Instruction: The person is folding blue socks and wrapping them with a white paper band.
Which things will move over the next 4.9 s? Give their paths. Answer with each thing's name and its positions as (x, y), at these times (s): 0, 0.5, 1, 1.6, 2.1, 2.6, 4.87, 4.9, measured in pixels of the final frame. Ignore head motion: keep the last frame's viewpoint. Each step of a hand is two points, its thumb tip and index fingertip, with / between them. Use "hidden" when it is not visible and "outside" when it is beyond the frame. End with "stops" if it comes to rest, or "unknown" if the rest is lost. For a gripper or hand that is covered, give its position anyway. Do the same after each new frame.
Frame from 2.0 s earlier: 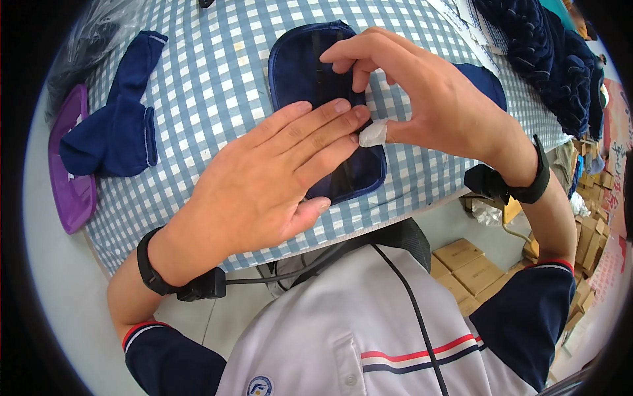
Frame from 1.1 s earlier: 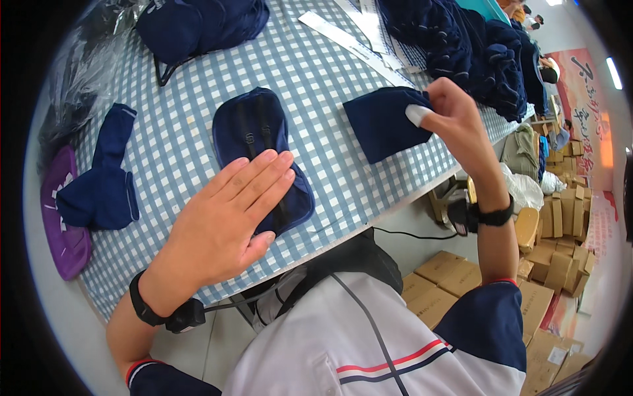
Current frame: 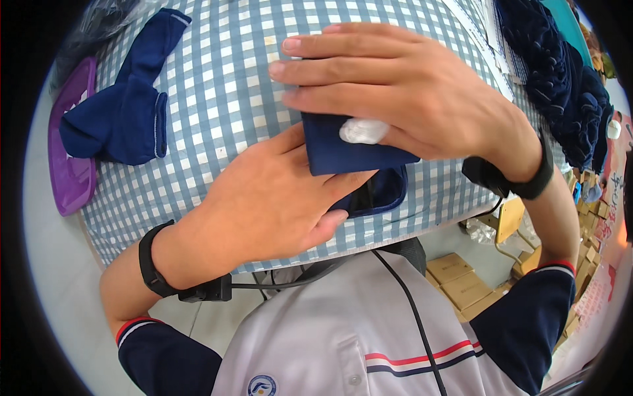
navy satin eye mask: (374, 190) (374, 190) (363, 130) (360, 142) (357, 142) (353, 140) (345, 184) (347, 185)
folded navy socks: (351, 139) (367, 144) (383, 151) (317, 129) (391, 135) hidden hidden hidden
left hand: (323, 216)/(374, 159) (339, 246)/(404, 168) (332, 207)/(383, 123) (331, 208)/(352, 172) (329, 217)/(394, 165) (327, 234)/(390, 191) (335, 187)/(343, 181) (337, 188)/(345, 181)
right hand: (358, 109)/(301, 93) (338, 124)/(279, 90) (394, 67)/(378, 47) (366, 156)/(347, 124) (409, 106)/(379, 95) (397, 139)/(370, 134) (364, 171)/(336, 157) (364, 171)/(334, 158)

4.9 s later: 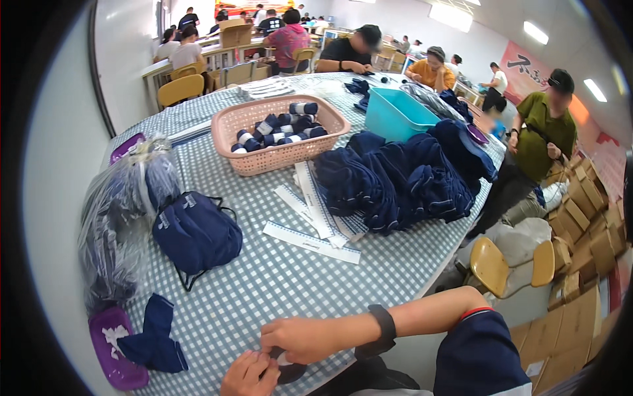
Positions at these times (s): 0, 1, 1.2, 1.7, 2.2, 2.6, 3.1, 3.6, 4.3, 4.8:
navy satin eye mask: (287, 365) (284, 366) (285, 365) (284, 364) (292, 356) (277, 353) (280, 352) (285, 356) (287, 356) (263, 357)
white paper band: (311, 242) (311, 242) (311, 242) (311, 242) (311, 242) (311, 242) (311, 242) (311, 242) (314, 236) (290, 240)
left hand: (274, 368)/(274, 364) (272, 368)/(270, 362) (272, 369)/(270, 364) (272, 367)/(271, 362) (277, 368)/(280, 359) (295, 378)/(295, 370) (287, 368)/(289, 365) (282, 366)/(282, 354) (297, 365)/(277, 344) (257, 359)/(255, 338)
right hand: (291, 356)/(272, 355) (285, 354)/(273, 354) (289, 355)/(272, 354) (290, 354)/(271, 354) (294, 354)/(277, 349) (294, 348)/(276, 344) (294, 344)/(275, 342) (295, 350)/(276, 349) (313, 238)/(313, 221) (298, 235)/(301, 231)

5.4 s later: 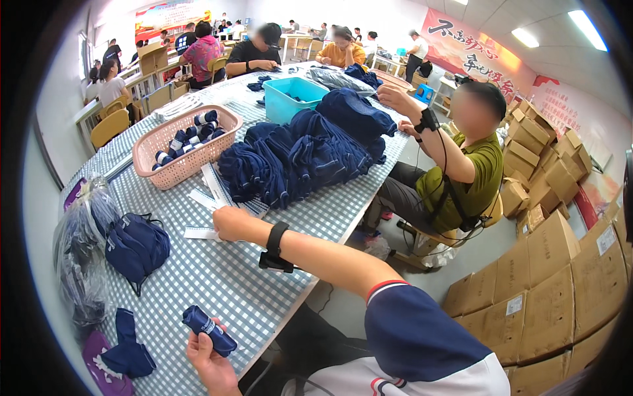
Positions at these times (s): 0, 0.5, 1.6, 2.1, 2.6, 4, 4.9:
navy satin eye mask: (210, 331) (212, 333) (197, 332) (229, 326) (234, 324) (256, 306) (222, 314)
white paper band: (218, 235) (216, 235) (213, 293) (230, 348) (235, 347) (223, 288) (230, 330)
left hand: (198, 329)/(204, 320) (202, 334)/(205, 322) (183, 329)/(188, 317) (209, 342)/(219, 314) (215, 332)/(223, 311) (251, 319)/(229, 312) (223, 329)/(207, 318)
right hand: (222, 234)/(222, 229) (222, 234)/(218, 228) (228, 288)/(213, 279) (240, 323)/(217, 300) (244, 314)/(236, 308) (262, 322)/(253, 272) (225, 326)/(207, 290)

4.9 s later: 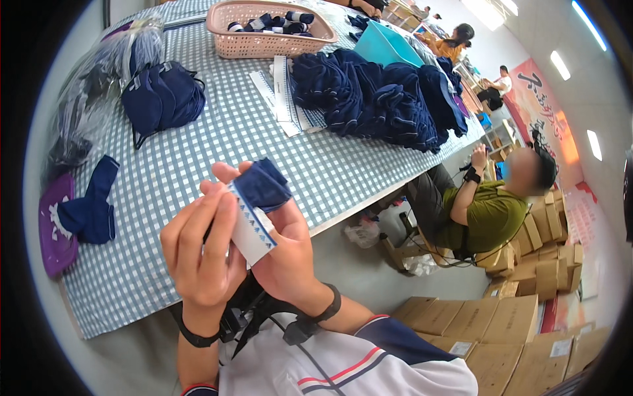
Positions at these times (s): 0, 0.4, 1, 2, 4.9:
navy satin eye mask: (247, 201) (273, 181) (215, 204) (225, 215) (231, 103)
white paper band: (249, 226) (269, 206) (210, 219) (223, 230) (231, 104)
left hand: (235, 220)/(231, 197) (259, 219)/(236, 190) (186, 211)/(184, 197) (189, 252)/(184, 229) (251, 236)/(244, 226)
right hand: (244, 218)/(243, 165) (269, 216)/(245, 156) (231, 220)/(241, 180) (234, 231)/(224, 190) unknown

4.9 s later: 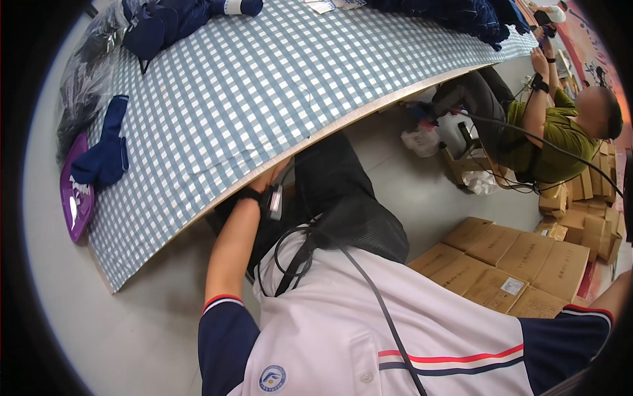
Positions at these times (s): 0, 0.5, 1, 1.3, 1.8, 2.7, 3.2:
navy sock with white cuff stripe: (113, 121) (113, 121) (113, 121) (113, 121) (66, 142) (215, 83) (215, 83)
navy sock with white cuff stripe: (100, 163) (100, 163) (100, 163) (100, 163) (85, 171) (155, 184) (72, 164)
left hand: (292, 145)/(285, 136) (298, 150)/(301, 155) (243, 240)/(251, 219) (240, 294)/(244, 280) (130, 307)/(109, 292) (261, 278)/(262, 251) (121, 181)/(85, 156)

